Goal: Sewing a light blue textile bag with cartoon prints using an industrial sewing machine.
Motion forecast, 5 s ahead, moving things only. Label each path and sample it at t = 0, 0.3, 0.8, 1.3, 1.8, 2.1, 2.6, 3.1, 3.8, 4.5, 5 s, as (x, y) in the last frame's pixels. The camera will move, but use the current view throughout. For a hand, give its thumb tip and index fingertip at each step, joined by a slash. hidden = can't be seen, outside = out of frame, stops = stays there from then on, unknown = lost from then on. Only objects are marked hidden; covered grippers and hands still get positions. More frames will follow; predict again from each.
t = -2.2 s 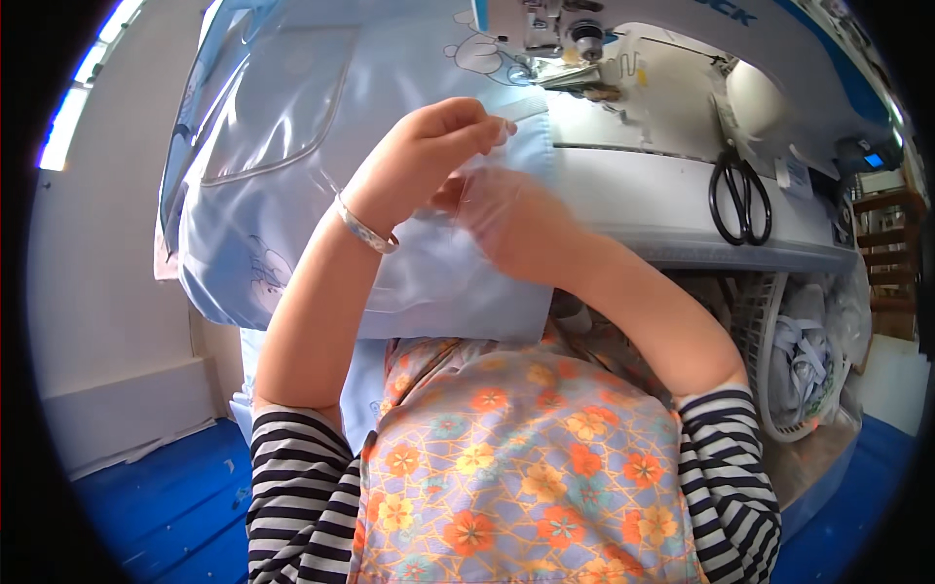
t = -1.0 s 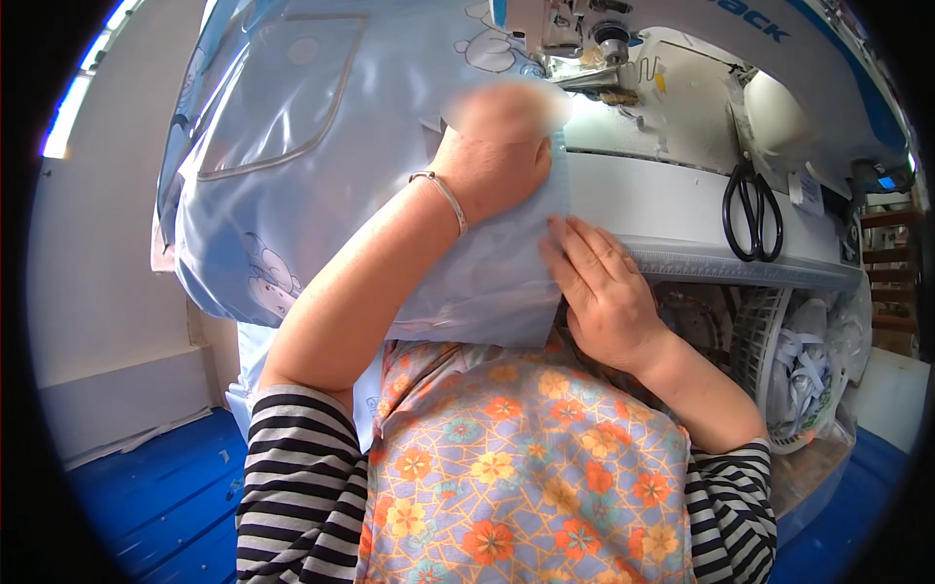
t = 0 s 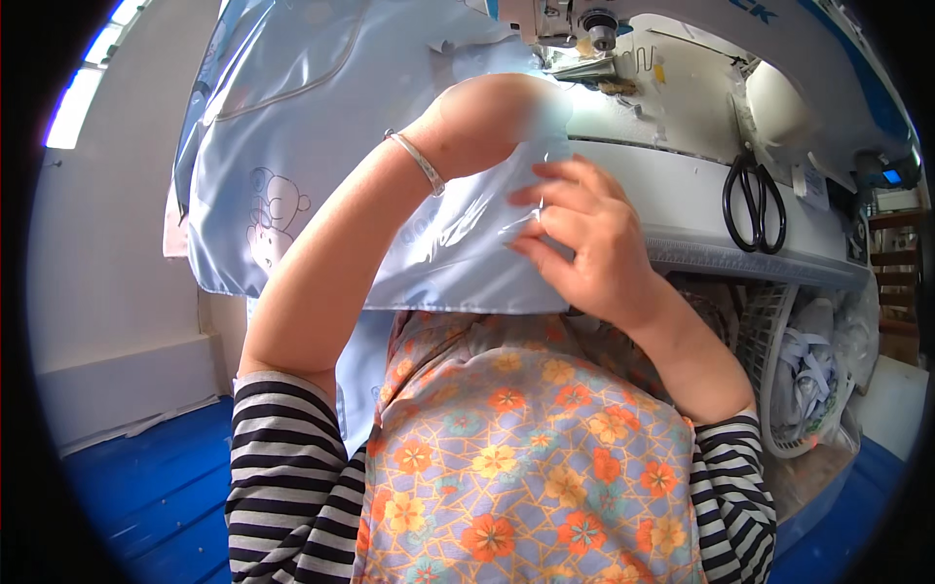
light blue cartoon-print fabric bag with clear plastic layer: (365, 134) (370, 141) (365, 133) (366, 103) (366, 69) (373, 72) (358, 78) (356, 77) (353, 81) (385, 163) (355, 136)
left hand: (522, 114)/(540, 96) (546, 146)/(546, 105) (547, 258)/(551, 185) (531, 196)/(552, 169) (521, 144)/(541, 123) (521, 141)/(544, 122) (514, 135)/(536, 110) (496, 97)/(517, 73) (277, 175)/(286, 164) (615, 223)/(606, 190) (505, 114)/(510, 84)
right hand: (539, 246)/(527, 228) (577, 274)/(544, 254) (564, 263)/(543, 238) (559, 238)/(540, 210) (559, 186)/(541, 153) (592, 162)/(566, 141) (584, 132)/(552, 105) (585, 126)/(560, 104) (582, 129)/(563, 108) (570, 313)/(556, 295) (483, 248)/(460, 219)

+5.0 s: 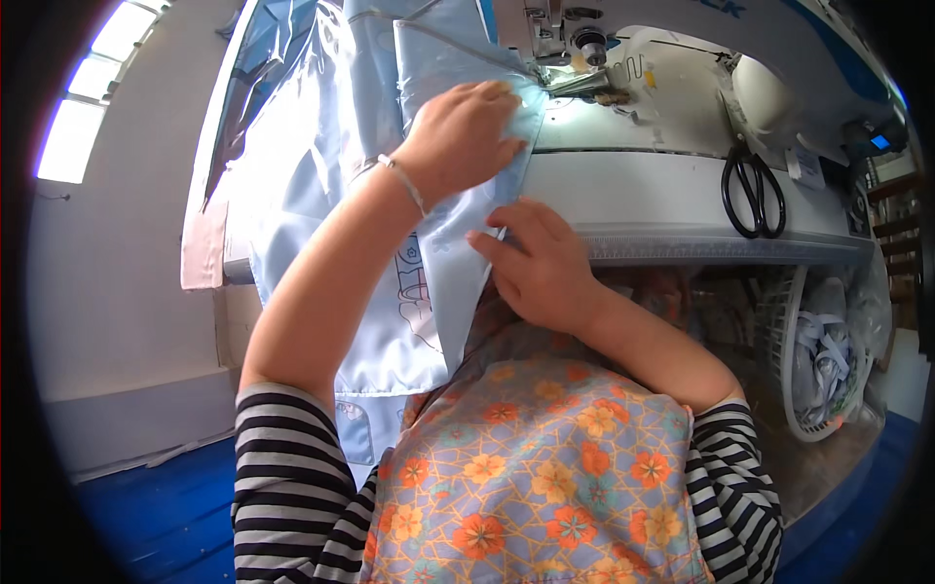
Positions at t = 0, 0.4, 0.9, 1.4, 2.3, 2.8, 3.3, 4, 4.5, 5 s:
light blue cartoon-print fabric bag with clear plastic layer: (373, 161) (368, 149) (400, 185) (412, 180) (333, 219) (348, 240) (369, 226) (382, 185) (374, 162) (373, 139)
left hand: (511, 132)/(513, 103) (514, 90)/(511, 90) (511, 78)/(504, 81) (493, 52)/(484, 57) (184, 178)/(197, 166) (199, 389)/(186, 380) (539, 228)/(556, 187) (537, 177)/(548, 148) (530, 155)/(538, 144) (529, 153)/(542, 133)
right hand: (501, 260)/(478, 233) (546, 209)/(528, 201) (590, 243)/(557, 235) (577, 190)/(548, 175) (455, 323)/(431, 307) (533, 367)/(498, 361) (544, 348)/(516, 345) (543, 295)/(518, 280) (567, 247)/(532, 227) (570, 213)/(535, 195)

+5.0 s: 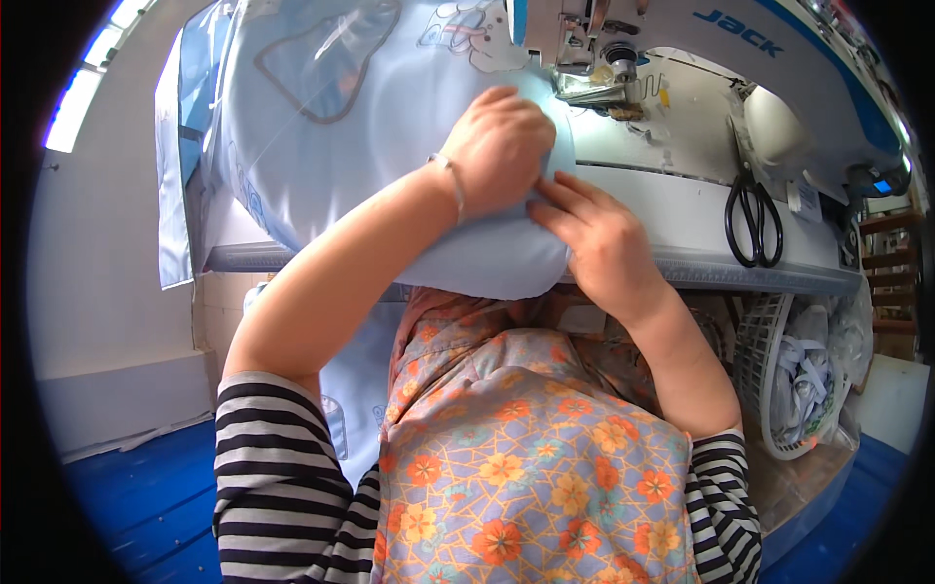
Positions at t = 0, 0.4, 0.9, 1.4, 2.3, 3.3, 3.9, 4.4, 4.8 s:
light blue cartoon-print fabric bag with clear plastic layer: (373, 131) (381, 118) (391, 105) (375, 103) (376, 162) (301, 199) (327, 231) (325, 257) (365, 227)
left hand: (535, 161)/(551, 141) (398, 253)/(399, 176) (293, 196)/(317, 152) (317, 199)/(350, 160) (515, 312)/(526, 278) (364, 91)/(372, 81) (327, 186)/(312, 165) (541, 206)/(550, 170) (552, 177)/(554, 141)
right hand: (573, 227)/(539, 206) (585, 185)/(539, 161) (581, 208)/(536, 181) (566, 177)/(546, 144) (583, 168)/(559, 134) (450, 188)/(407, 149) (420, 354)/(411, 344) (508, 408)/(497, 400) (540, 353)/(534, 351)

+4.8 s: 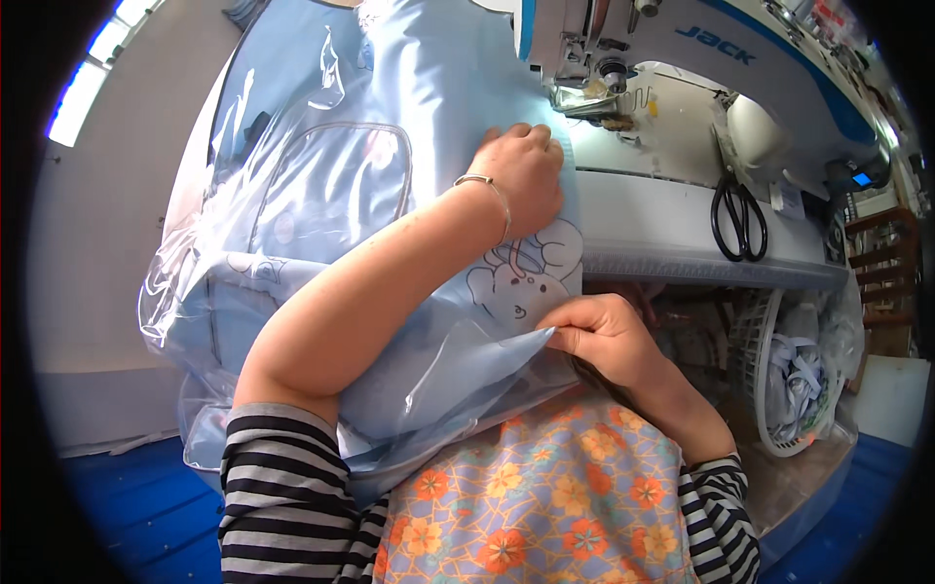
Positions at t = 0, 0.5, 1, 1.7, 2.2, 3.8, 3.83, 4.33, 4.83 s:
light blue cartoon-print fabric bag with clear plastic layer: (380, 219) (385, 185) (381, 181) (389, 224) (389, 224) (383, 233) (383, 233) (388, 234) (390, 219)
short grey strap with black buckle: hidden hidden (819, 220) (618, 196) (598, 183) (553, 110) (557, 113) hidden hidden
left hand: (551, 182)/(552, 149) (534, 162)/(532, 142) (527, 154)/(534, 129) (637, 226)/(642, 195) (607, 164)/(616, 171) (536, 124)/(545, 114) (539, 129)/(551, 117) (540, 146)/(554, 131) (540, 139)/(556, 122)
right hand: (542, 341)/(535, 340) (541, 299)/(530, 294) (823, 231)/(824, 220) (662, 214)/(655, 196) (632, 229)/(631, 220) (561, 120)/(569, 131) (561, 121)/(572, 135) (581, 133)/(561, 115) (615, 102)/(609, 90)

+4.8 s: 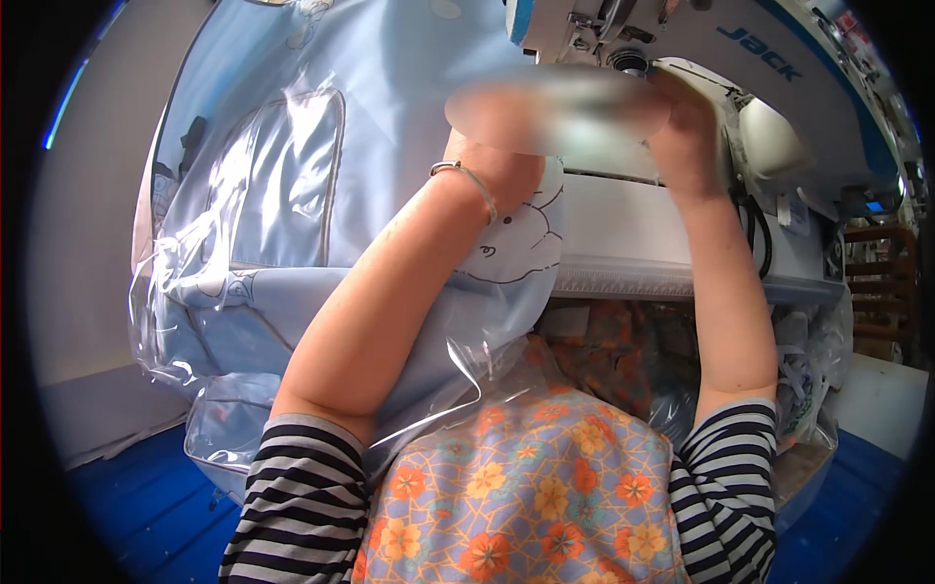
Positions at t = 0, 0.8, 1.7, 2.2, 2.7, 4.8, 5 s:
light blue cartoon-print fabric bag with clear plastic layer: (358, 226) (346, 290) (304, 212) (363, 190) (324, 216) (312, 202) (318, 231)
left hand: (528, 133)/(547, 113) (347, 513)/(341, 428) unknown
right hand: (618, 95)/(612, 80) (521, 299)/(486, 277) (508, 401)/(485, 384) (529, 361)/(506, 349) (544, 292)/(522, 285) (535, 224)/(521, 201) (535, 204)/(523, 179)

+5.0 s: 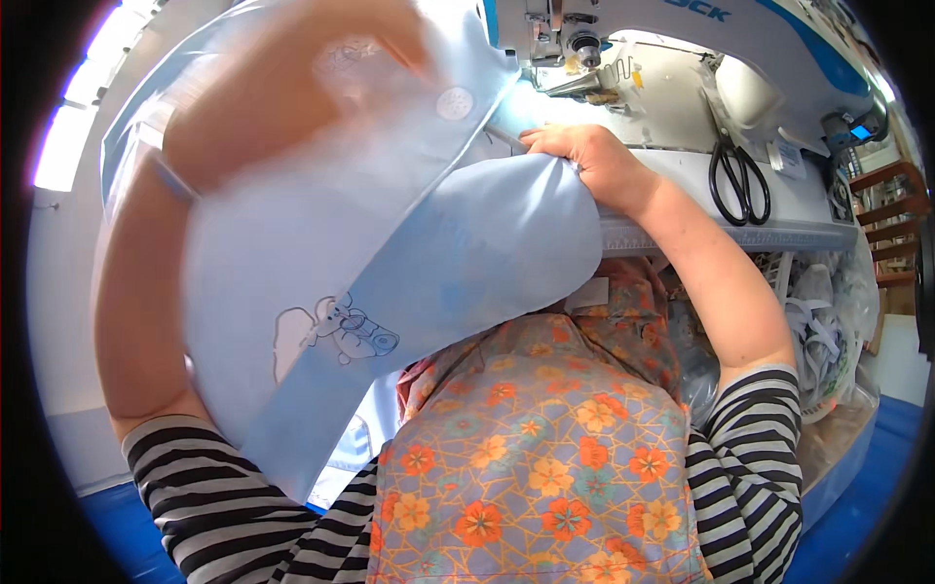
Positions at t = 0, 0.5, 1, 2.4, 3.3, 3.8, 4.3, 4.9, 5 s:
light blue cartoon-print fabric bag with clear plastic layer: (351, 226) (345, 209) (356, 204) (354, 176) (318, 172) (344, 194) (300, 237) (367, 249) (362, 259)
left hand: (349, 81)/(370, 55) (515, 134)/(519, 133) (524, 141)/(531, 115) (387, 283)/(441, 230) (402, 188)/(419, 155) (513, 236)/(513, 224) (496, 132)/(483, 138) (379, 174)/(358, 141) (368, 204)/(334, 171)
right hand: (539, 181)/(526, 162) (558, 149)/(536, 136) (565, 132)/(540, 116) (575, 151)/(554, 143) (555, 139)/(527, 119) (559, 139)/(533, 116) (495, 243)/(471, 213) (512, 364)/(482, 357) (517, 366)/(486, 361)

